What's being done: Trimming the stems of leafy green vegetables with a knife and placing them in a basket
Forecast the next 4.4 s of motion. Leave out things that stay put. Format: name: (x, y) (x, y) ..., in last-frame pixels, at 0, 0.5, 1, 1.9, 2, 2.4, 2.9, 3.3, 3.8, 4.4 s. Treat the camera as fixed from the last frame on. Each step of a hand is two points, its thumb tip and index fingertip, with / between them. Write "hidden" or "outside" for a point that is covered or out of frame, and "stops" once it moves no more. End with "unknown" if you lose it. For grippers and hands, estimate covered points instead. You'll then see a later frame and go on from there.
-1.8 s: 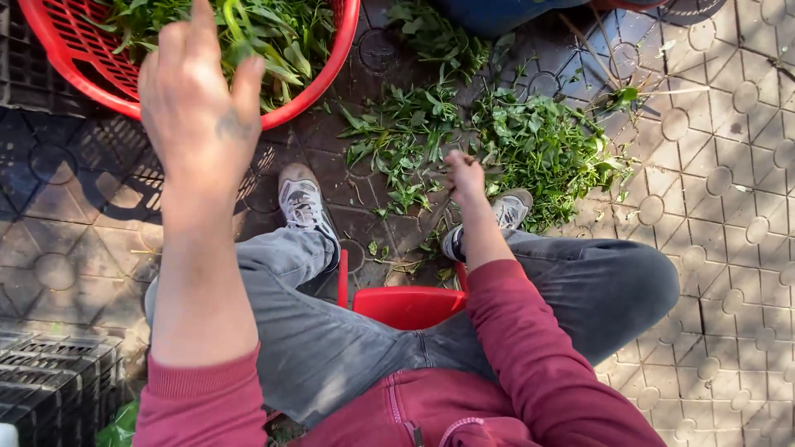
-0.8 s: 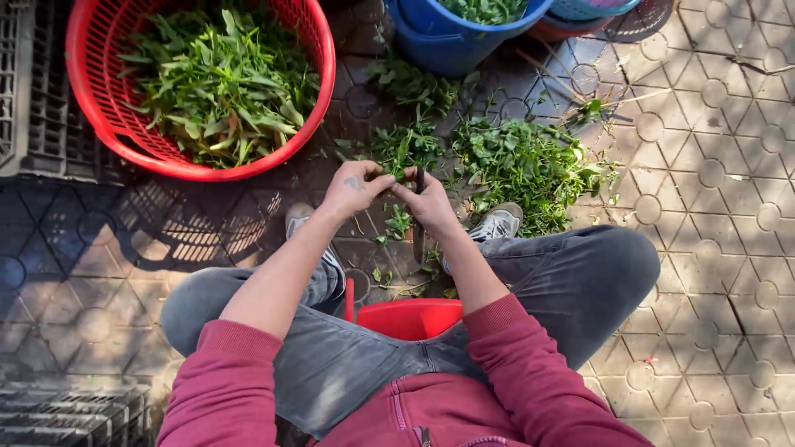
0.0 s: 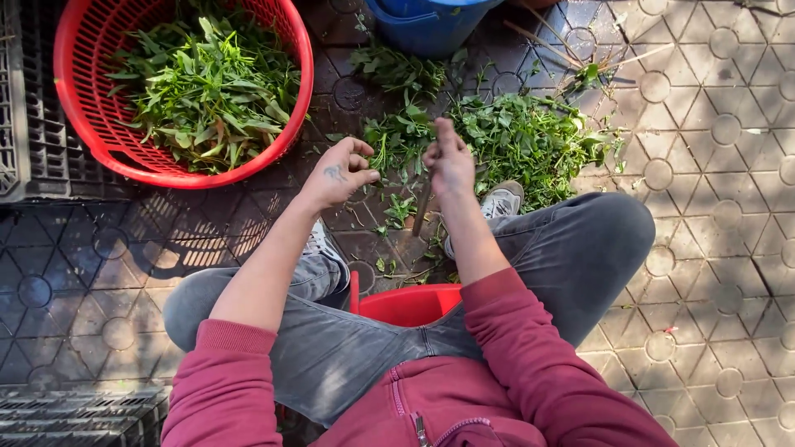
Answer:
dark-handled knife: (424, 199) (416, 193) (411, 186) (417, 206) (417, 195) (418, 192) (394, 197) (424, 189) (401, 162) (429, 153)
leafy green sprig: hidden hidden hidden (370, 171) (372, 166) (372, 154) (371, 144) (292, 107) hidden hidden
left hand: (375, 177)/(372, 155) (377, 183)/(380, 170) (372, 178)/(361, 137) (334, 149)/(339, 149) (355, 171)/(365, 139) (369, 160)/(369, 162) (374, 153)/(377, 163) (296, 128)/(276, 107) (225, 109)/(189, 76) (351, 147)/(346, 139)
right hand: (442, 122)/(435, 131) (397, 143)/(393, 139) (382, 154)/(380, 145) (385, 181)/(389, 177) (381, 176)/(385, 168) (392, 146)/(391, 144) (390, 144)/(387, 124) (464, 126)/(448, 133) (400, 163)/(400, 157) (409, 159)/(408, 150)

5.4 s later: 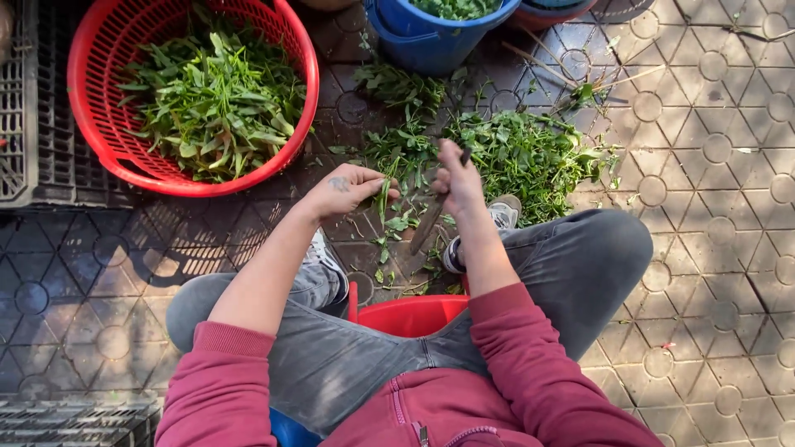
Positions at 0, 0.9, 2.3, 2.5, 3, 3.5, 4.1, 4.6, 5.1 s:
dark-handled knife: (435, 209) (400, 187) (426, 230) (417, 228) (421, 223) (445, 187) (404, 164) (421, 165) (404, 219)
leafy green sprig: hidden hidden hidden hidden hidden hidden (384, 163) (378, 170) (364, 162)
left hand: (385, 184)/(398, 187) (234, 120)/(197, 82) (368, 168)/(369, 169) (364, 170)/(364, 152) (363, 170)/(356, 149) (291, 145)/(274, 114) (314, 158)/(307, 122) (363, 168)/(361, 148) (345, 163)/(340, 161)
right hand: (444, 142)/(436, 154) (395, 186)/(394, 180) (401, 158)/(397, 149) (396, 158)/(387, 154) (433, 141)/(416, 145) (442, 162)/(446, 162) (394, 171)/(396, 169) (399, 171)/(397, 159) (401, 155)/(390, 146)

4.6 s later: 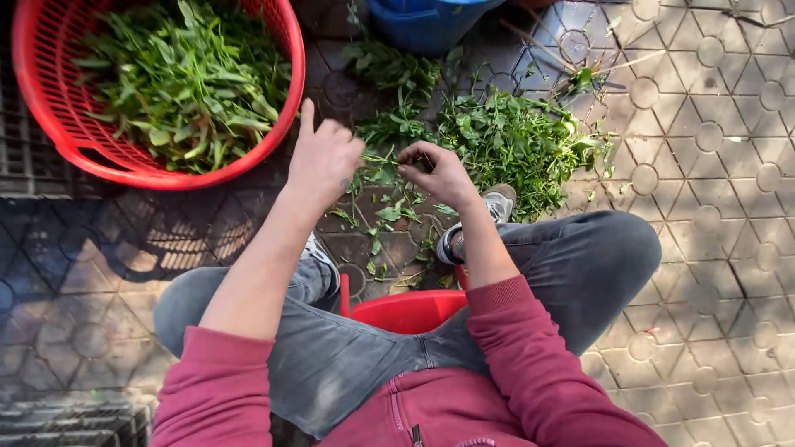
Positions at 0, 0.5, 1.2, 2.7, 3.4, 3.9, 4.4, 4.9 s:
dark-handled knife: (422, 163) (404, 219) (441, 212) (363, 200) (391, 206) (406, 224) (405, 200) (405, 184)
leafy green sprig: (376, 168) (361, 158) (215, 97) hidden hidden hidden hidden hidden
leafy green sprig: hidden hidden hidden hidden (360, 192) (366, 151) hidden hidden
left hand: (360, 165)/(358, 144) (340, 159)/(334, 156) (236, 128)/(159, 72) (295, 191)/(271, 133) (341, 151)/(338, 154) (364, 154)/(358, 154) unknown
right hand: (399, 169)/(397, 156) (402, 153)/(389, 142) (471, 168)/(464, 172) (362, 205)/(362, 200) (362, 179)/(365, 175) (383, 151)/(379, 135) (398, 176)/(404, 173) (391, 185)/(392, 184)

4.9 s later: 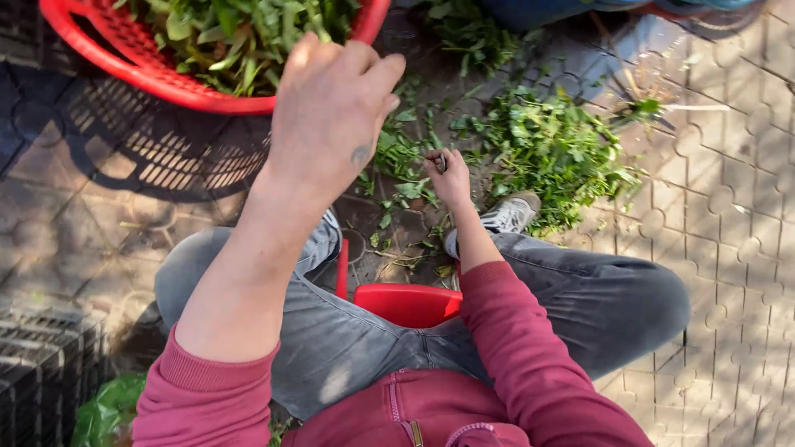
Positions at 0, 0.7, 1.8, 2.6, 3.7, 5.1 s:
dark-handled knife: (441, 164) (442, 225) (486, 150) (411, 157) (468, 199) (422, 208)
leafy green sprig: hidden (424, 137) (440, 135) hidden hidden hidden
left hand: (389, 98)/(390, 73) (418, 128)/(411, 124) (448, 174)/(451, 111) (348, 72)/(313, 3) (407, 126)/(404, 119) (377, 112)/(377, 52)
right hand: (426, 161)/(427, 159) (455, 136)/(428, 123) (452, 150)/(463, 137) (409, 162)/(411, 156) (503, 126)/(466, 116) (410, 161)/(416, 162)

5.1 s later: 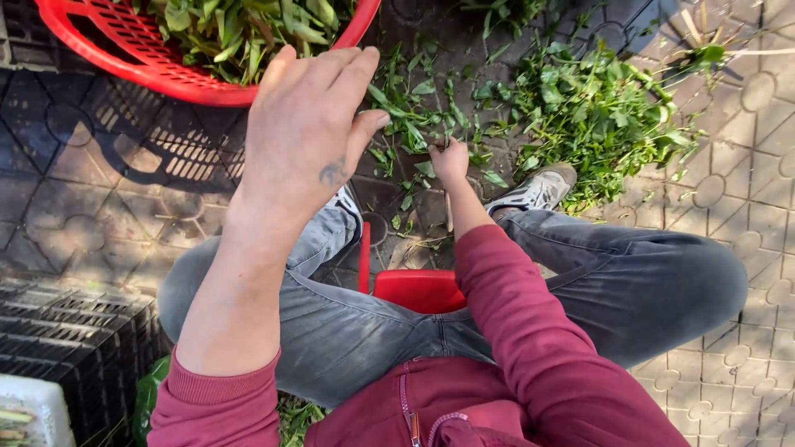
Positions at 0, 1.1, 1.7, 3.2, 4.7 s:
dark-handled knife: (447, 192) hidden (463, 155) (484, 166) (509, 180)
left hand: (383, 116)/(377, 51) (428, 129)/(427, 138) (343, 64)/(313, 6) (358, 44)/(318, 21) (467, 131)/(470, 125)
right hand: (433, 144)/(439, 144) (525, 83)/(502, 82) (421, 127)/(428, 116) (567, 114)/(545, 120) (516, 117)/(508, 102)

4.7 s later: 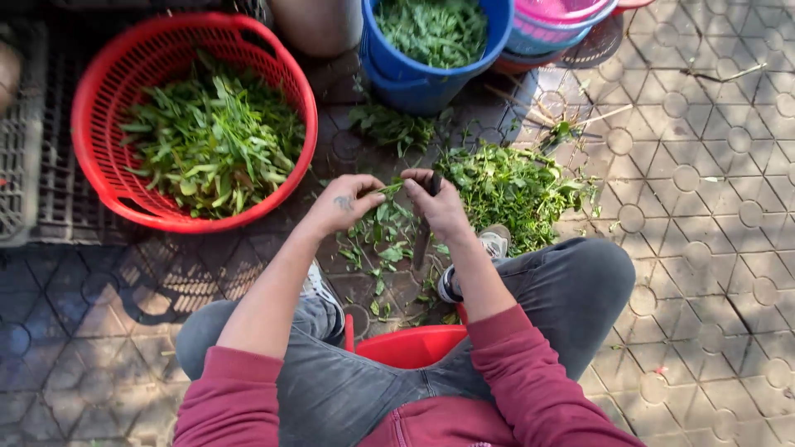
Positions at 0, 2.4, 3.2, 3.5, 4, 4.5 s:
dark-handled knife: (425, 223) (417, 204) (326, 255) (363, 210) (427, 133) (400, 140)
bunch of leafy greens: (394, 127) (394, 127) (394, 127) (394, 127) (383, 119) (364, 129)
loose pile of green leaves: (379, 233) (379, 233) (379, 220) (471, 173) hidden hidden
left hand: (382, 197)/(385, 194) (667, 403)/(633, 333) (285, 236)/(273, 197) (307, 252)/(300, 207) (320, 274)/(312, 223) (327, 245)/(323, 200)
right hand: (410, 179)/(405, 174) (417, 212)/(415, 214) (337, 260)/(341, 257) (470, 202)/(472, 202) (428, 145)/(435, 121) (403, 159)/(406, 132)

